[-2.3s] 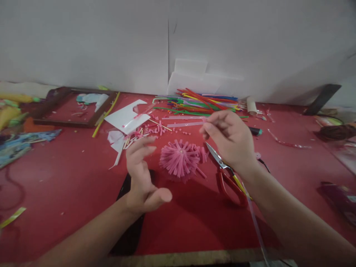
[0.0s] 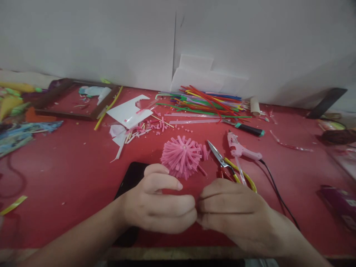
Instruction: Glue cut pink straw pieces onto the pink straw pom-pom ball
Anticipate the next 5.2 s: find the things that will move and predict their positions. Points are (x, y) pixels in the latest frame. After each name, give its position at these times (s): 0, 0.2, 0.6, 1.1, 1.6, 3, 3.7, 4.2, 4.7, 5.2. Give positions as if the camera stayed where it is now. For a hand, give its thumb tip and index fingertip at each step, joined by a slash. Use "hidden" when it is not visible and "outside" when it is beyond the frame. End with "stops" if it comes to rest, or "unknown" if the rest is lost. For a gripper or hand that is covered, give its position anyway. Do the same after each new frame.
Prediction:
short pink straw piece: hidden hidden hidden (192, 167) (189, 166) (187, 195) (186, 190) (184, 192) (182, 194) (184, 198)
right hand: (220, 230)/(196, 230) (223, 227)/(197, 229) (211, 186)/(205, 190) (205, 172)/(196, 171) (199, 169)/(192, 170) (197, 191)/(194, 193) (199, 189)/(192, 196) (196, 191)/(203, 211) (199, 198)/(189, 198) (201, 203)/(200, 212)

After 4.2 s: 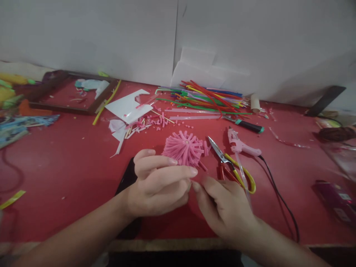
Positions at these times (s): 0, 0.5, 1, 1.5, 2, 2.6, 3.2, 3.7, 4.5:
short pink straw piece: (191, 182) (190, 185) (196, 190) (198, 172) (194, 163) (191, 161) (191, 161) (192, 158) (195, 159)
left hand: (184, 178)/(182, 189) (181, 178)/(185, 185) (185, 177)/(186, 186) (194, 174)/(187, 154) (179, 160)/(183, 138) stops
right hand: (198, 185)/(204, 204) (201, 191)/(192, 192) (203, 196)/(203, 204) (212, 180)/(203, 181) (204, 166)/(197, 167) (199, 161)/(193, 163) (196, 163)/(194, 161) (201, 160)/(193, 161) (201, 161)/(197, 162)

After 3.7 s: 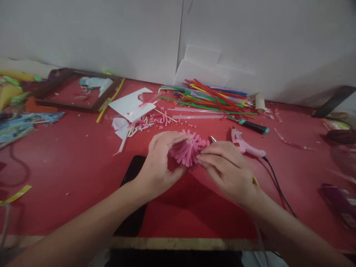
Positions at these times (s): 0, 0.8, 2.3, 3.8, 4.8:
short pink straw piece: (195, 158) (198, 159) (201, 163) (193, 163) (197, 164)
right hand: (204, 160)/(196, 161) (204, 161)/(200, 162) (207, 167)/(205, 166) (199, 166)/(194, 169) (207, 166)/(200, 168)

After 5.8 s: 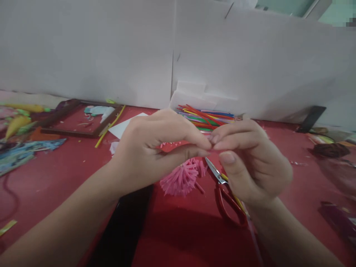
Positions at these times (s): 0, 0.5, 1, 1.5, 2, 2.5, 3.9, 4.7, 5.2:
short pink straw piece: (212, 146) (215, 143) (206, 154) (197, 160) (187, 150) (196, 162) (189, 185) hidden hidden
left hand: (209, 150)/(212, 160) (207, 143)/(207, 149) (198, 143)/(203, 154) (192, 135)/(195, 158) (178, 136)/(184, 151) (189, 147)/(196, 166) (178, 162)/(187, 164) (176, 162)/(182, 166) (176, 162)/(181, 169)
right hand: (220, 153)/(214, 152) (224, 143)/(212, 143) (207, 155)/(206, 160) (206, 165)/(199, 171) (209, 166)/(200, 172) (209, 165)/(197, 172) (200, 189)/(190, 195) (196, 189)/(185, 192) (196, 189)/(185, 189)

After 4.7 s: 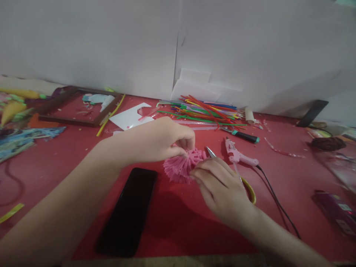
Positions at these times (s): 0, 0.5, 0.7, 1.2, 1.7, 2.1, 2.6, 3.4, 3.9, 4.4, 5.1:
left hand: (181, 149)/(187, 153) (181, 150)/(186, 156) (181, 150)/(186, 156) (181, 149)/(185, 156) (180, 149)/(186, 156) (180, 149)/(185, 157) (180, 149)/(185, 156) (189, 158)/(190, 159) (189, 157)/(188, 159) (189, 158)/(188, 158) (191, 156)/(187, 159)

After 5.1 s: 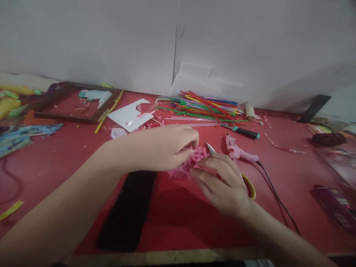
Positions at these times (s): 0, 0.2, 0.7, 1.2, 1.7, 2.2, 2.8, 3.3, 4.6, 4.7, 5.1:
pink hot glue gun: (235, 150) (235, 150) (235, 150) (235, 150) (235, 150) (235, 150) (235, 150) (235, 150) (236, 151) (244, 150) hidden
left hand: (191, 152)/(187, 155) (189, 153)/(187, 156) (181, 157)/(187, 158) (182, 157)/(189, 156) (182, 157)/(188, 155) (188, 156)/(187, 155) (193, 156)/(188, 154) (193, 153)/(189, 154) (186, 138)/(191, 144) stops
right hand: (196, 171)/(192, 174) (198, 170)/(191, 172) (199, 170)/(192, 172) (203, 171)/(192, 172) (200, 169)/(190, 170) (198, 171)/(190, 170) (197, 172)/(191, 172) (197, 171)/(191, 172) (244, 157)/(240, 149) (243, 155)/(241, 149) unknown

